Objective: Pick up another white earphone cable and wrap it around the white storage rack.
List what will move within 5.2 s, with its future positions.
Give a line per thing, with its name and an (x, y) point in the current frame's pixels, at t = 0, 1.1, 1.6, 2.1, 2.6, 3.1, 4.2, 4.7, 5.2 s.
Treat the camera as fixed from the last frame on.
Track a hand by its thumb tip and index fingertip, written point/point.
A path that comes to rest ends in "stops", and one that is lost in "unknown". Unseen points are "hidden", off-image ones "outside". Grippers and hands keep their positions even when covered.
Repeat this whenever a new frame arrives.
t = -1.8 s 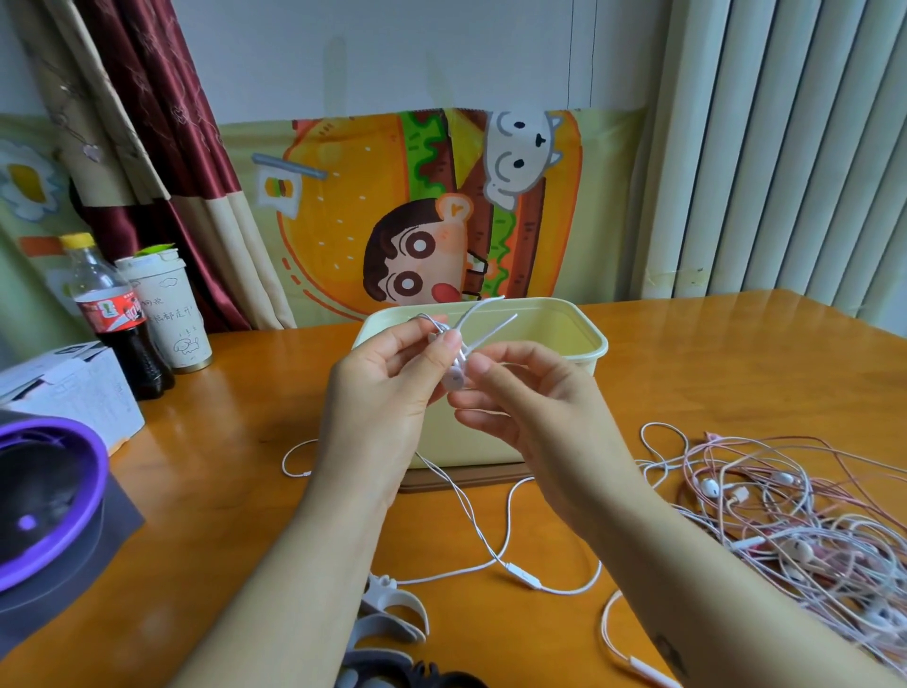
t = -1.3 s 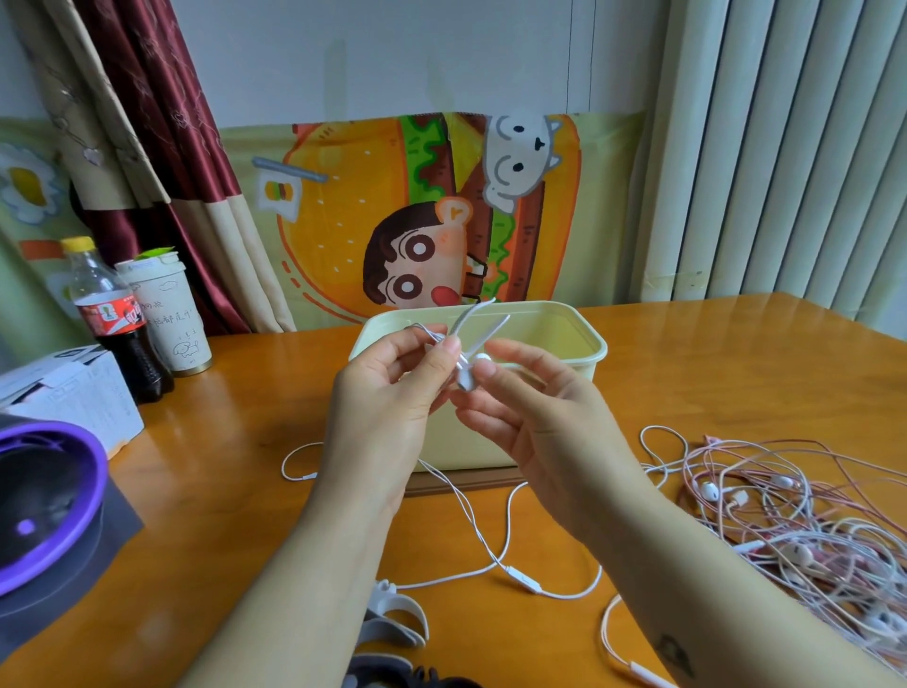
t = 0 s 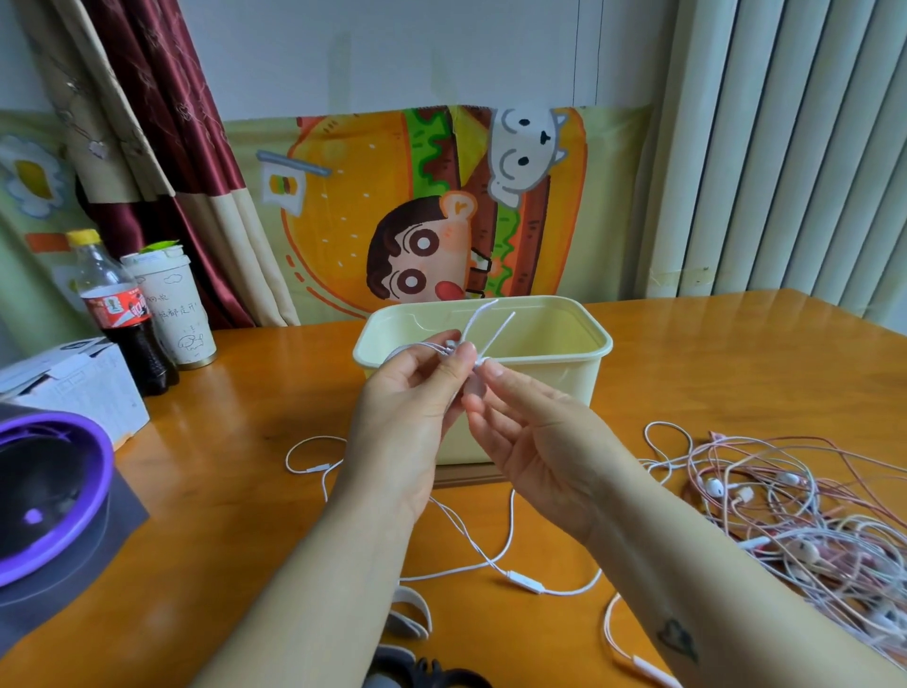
white winged cable storage rack: (469, 357) (472, 355) (465, 351) (469, 351) (475, 349) (473, 345) (508, 447) (505, 440) (470, 367)
white earphone cable: (482, 553) (471, 552) (461, 552) (462, 554) (464, 554) (468, 543) (500, 570) stops
left hand: (467, 344)/(470, 336) (464, 342)/(475, 340) (458, 334)/(466, 336) (461, 334)/(470, 334) (470, 341)/(482, 324) (469, 344)/(487, 337) (509, 456)/(509, 395) (516, 457)/(534, 382) (458, 366)/(479, 349)
right hand: (478, 365)/(460, 364) (484, 367)/(484, 360) (471, 376)/(483, 339) (477, 361)/(486, 341) (494, 365)/(488, 350) (520, 380)/(506, 369) (521, 413)/(510, 433) (512, 418)/(503, 430) (476, 396)/(488, 432)

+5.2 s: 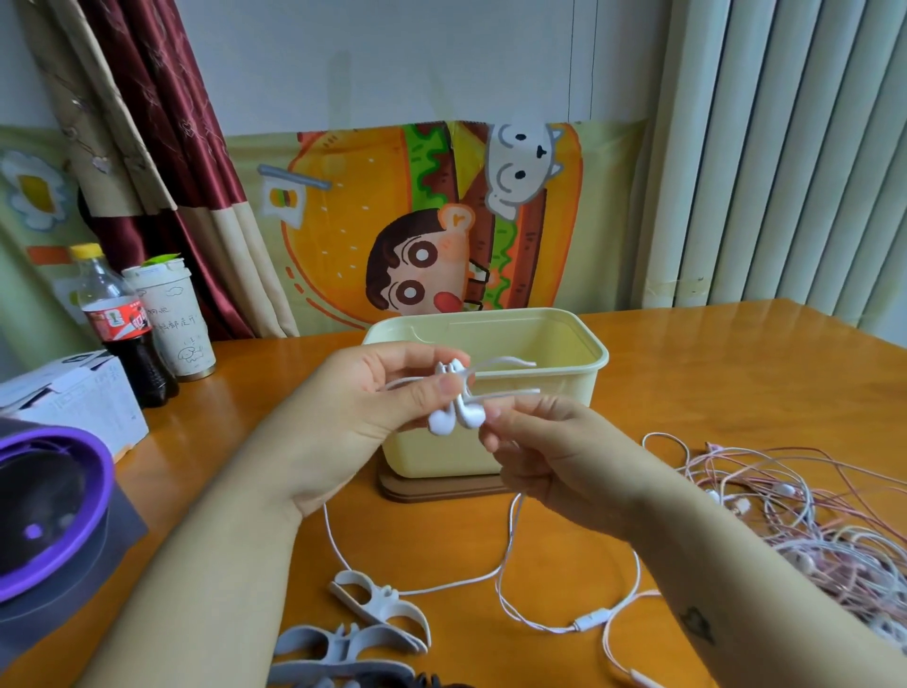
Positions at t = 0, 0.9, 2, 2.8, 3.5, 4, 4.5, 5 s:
white winged cable storage rack: (468, 383) (473, 355) (478, 349) (489, 359) (488, 356) (453, 336) (464, 361) (558, 412)
white earphone cable: (503, 587) (553, 564) (559, 558) (566, 545) (575, 543) (578, 533) (603, 516) (594, 495)
left hand: (456, 382)/(477, 365) (461, 344)/(476, 332) (466, 332)/(480, 314) (484, 358)/(497, 336) (474, 346)/(494, 329) (444, 334)/(467, 320) (478, 358)/(478, 343) (568, 433)/(568, 395)
right hand: (474, 410)/(486, 446) (476, 383)/(483, 341) (495, 363)/(494, 326) (503, 368)/(498, 359) (505, 368)/(496, 314) (511, 378)/(493, 367) (499, 357)/(505, 385) (551, 321)/(561, 371)

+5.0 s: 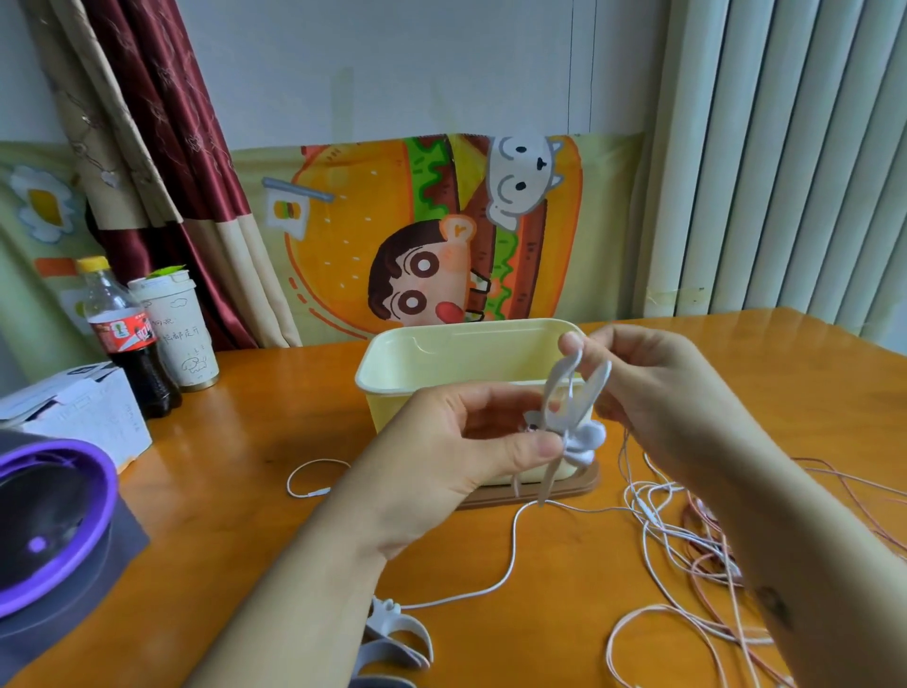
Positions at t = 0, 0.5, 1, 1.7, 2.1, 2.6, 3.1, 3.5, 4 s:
white winged cable storage rack: (558, 426) (440, 353) (504, 392) (565, 422) (522, 400) (453, 358) (512, 402) (530, 429) (446, 345)
white earphone cable: (595, 509) (516, 529) (568, 548) (637, 520) (648, 533) (657, 550) (655, 538) (645, 520) (620, 549)
left hand: (569, 447)/(569, 408) (443, 356)/(450, 341) (524, 391)/(512, 373) (556, 443)/(575, 395) (528, 418)/(537, 370) (446, 361)/(461, 335) (518, 414)/(511, 379) (530, 448)/(534, 407) (437, 351)/(449, 323)
right hand: (551, 335)/(561, 384) (468, 423)/(459, 443) (535, 351)/(545, 369) (537, 376)/(530, 412) (499, 384)/(512, 416) (485, 414)/(486, 452) (532, 356)/(548, 374) (562, 336)/(563, 392) (486, 397)/(470, 444)

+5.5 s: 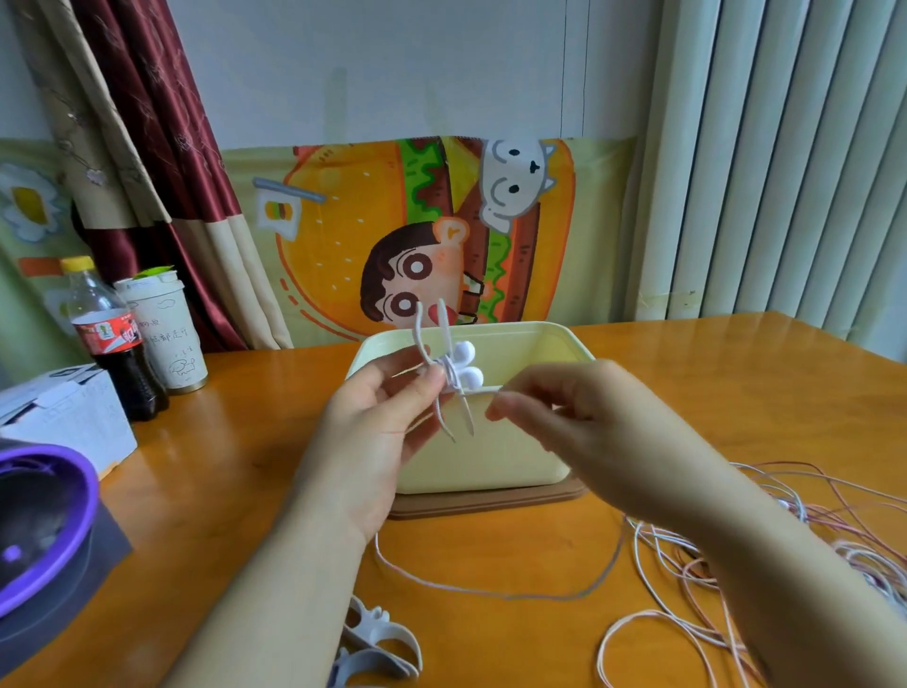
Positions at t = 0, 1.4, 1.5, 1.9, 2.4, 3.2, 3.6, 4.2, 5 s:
white winged cable storage rack: (446, 372) (472, 395) (458, 385) (459, 381) (465, 382) (521, 432) (527, 395) (460, 378) (538, 424)
white earphone cable: (614, 559) (632, 595) (638, 603) (630, 625) (643, 616) (606, 570) (600, 557) (613, 594) (580, 515)
left hand: (441, 373)/(448, 348) (472, 392)/(479, 382) (457, 384)/(470, 378) (456, 377)/(463, 377) (460, 381)/(474, 381) (551, 428)/(532, 403) (524, 403)/(529, 363) (455, 376)/(468, 353) (532, 432)/(545, 388)
right hand: (491, 392)/(483, 422) (512, 428)/(498, 467) (513, 443)/(502, 481) (510, 472)/(506, 511) (534, 443)/(518, 461) (551, 362)/(545, 384) (528, 391)/(518, 423) (482, 437)/(462, 450) (551, 334)/(542, 367)

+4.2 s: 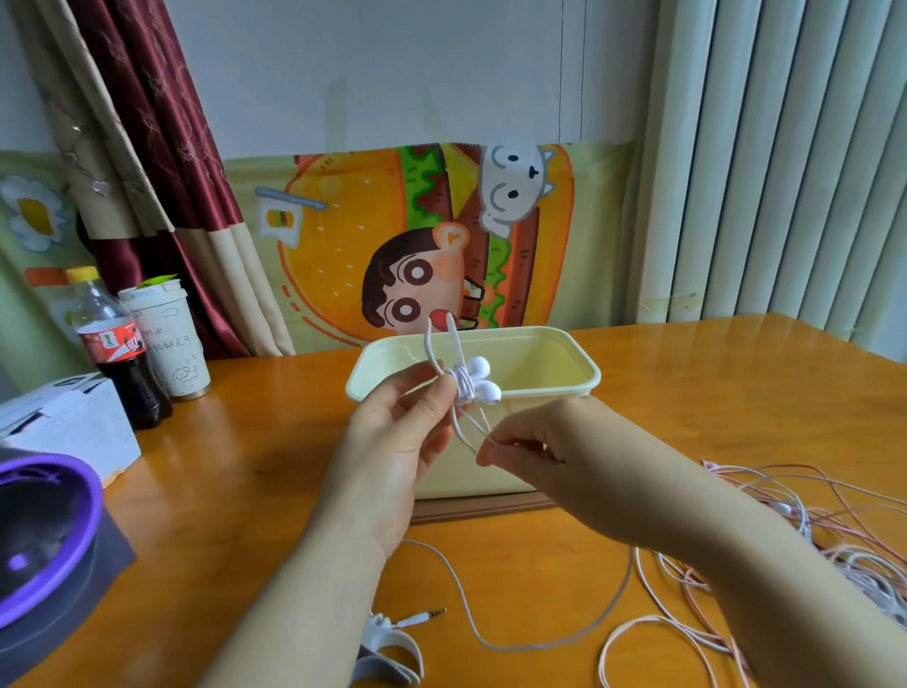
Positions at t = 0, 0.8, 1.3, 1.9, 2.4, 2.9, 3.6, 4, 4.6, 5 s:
white winged cable storage rack: (459, 384) (536, 430) (486, 370) (468, 390) (530, 436) (469, 364) (526, 439) (493, 393) (461, 394) (524, 464)
white earphone cable: (612, 600) (579, 521) (504, 371) (481, 387) (547, 440) (483, 363) (540, 442) (509, 392) (476, 395) (537, 471)
left hand: (454, 383)/(466, 360) (529, 439)/(543, 395) (471, 364)/(499, 343) (457, 378)/(471, 365) (530, 434)/(536, 406) (453, 368)/(486, 352) (521, 436)/(524, 407) (477, 394)/(511, 372) (459, 384)/(459, 367) (534, 460)/(532, 427)
right hand: (481, 443)/(461, 456) (548, 340)/(540, 373) (496, 415)/(513, 476) (491, 459)/(476, 475) (546, 353)/(562, 369) (495, 395)/(503, 438) (548, 335)/(560, 377) (501, 397)/(514, 437) (505, 385)/(501, 417) (538, 356)/(561, 391)

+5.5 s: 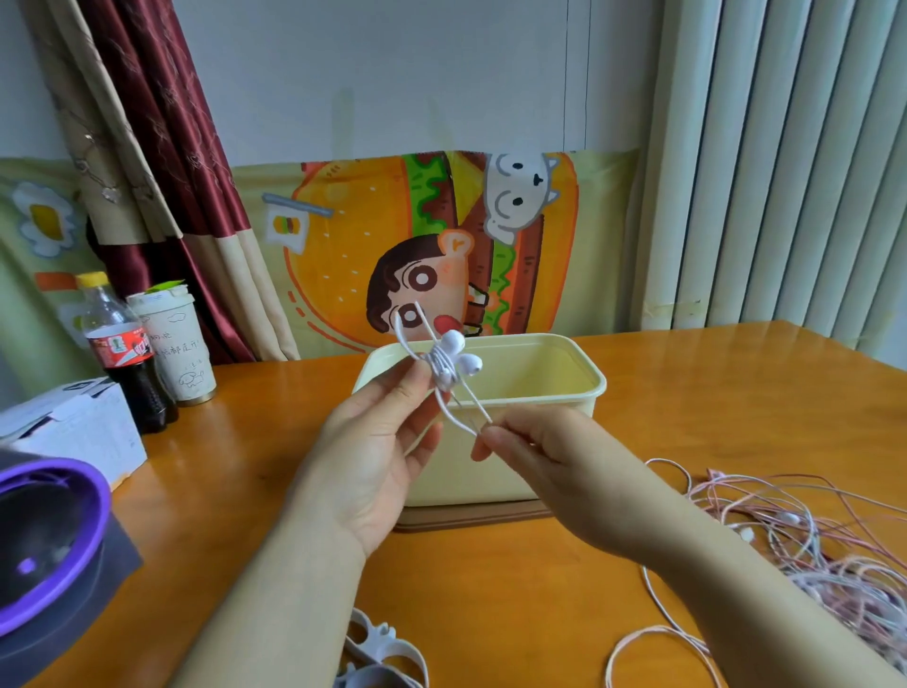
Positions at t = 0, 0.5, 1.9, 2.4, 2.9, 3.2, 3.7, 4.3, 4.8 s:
white winged cable storage rack: (439, 369) (490, 419) (527, 380) (473, 371) (509, 397) (502, 419) (502, 403) (459, 389) (495, 410)
white earphone cable: (451, 363) (501, 423) (533, 382) (483, 368) (511, 395) (512, 419) (508, 401) (470, 391) (508, 407)
left hand: (430, 371)/(444, 354) (519, 402)/(490, 387) (518, 361)/(539, 356) (474, 371)/(481, 357) (499, 392)/(529, 376) (489, 416)/(528, 425) (485, 378)/(542, 367) (450, 376)/(478, 368) (501, 394)/(526, 397)
right hand: (482, 424)/(470, 457) (504, 408)/(494, 428) (566, 339)/(563, 356) (512, 364)/(518, 374) (554, 383)/(534, 400) (522, 395)/(513, 366) (518, 387)/(509, 383) (539, 392)/(547, 385) (525, 396)/(531, 378)

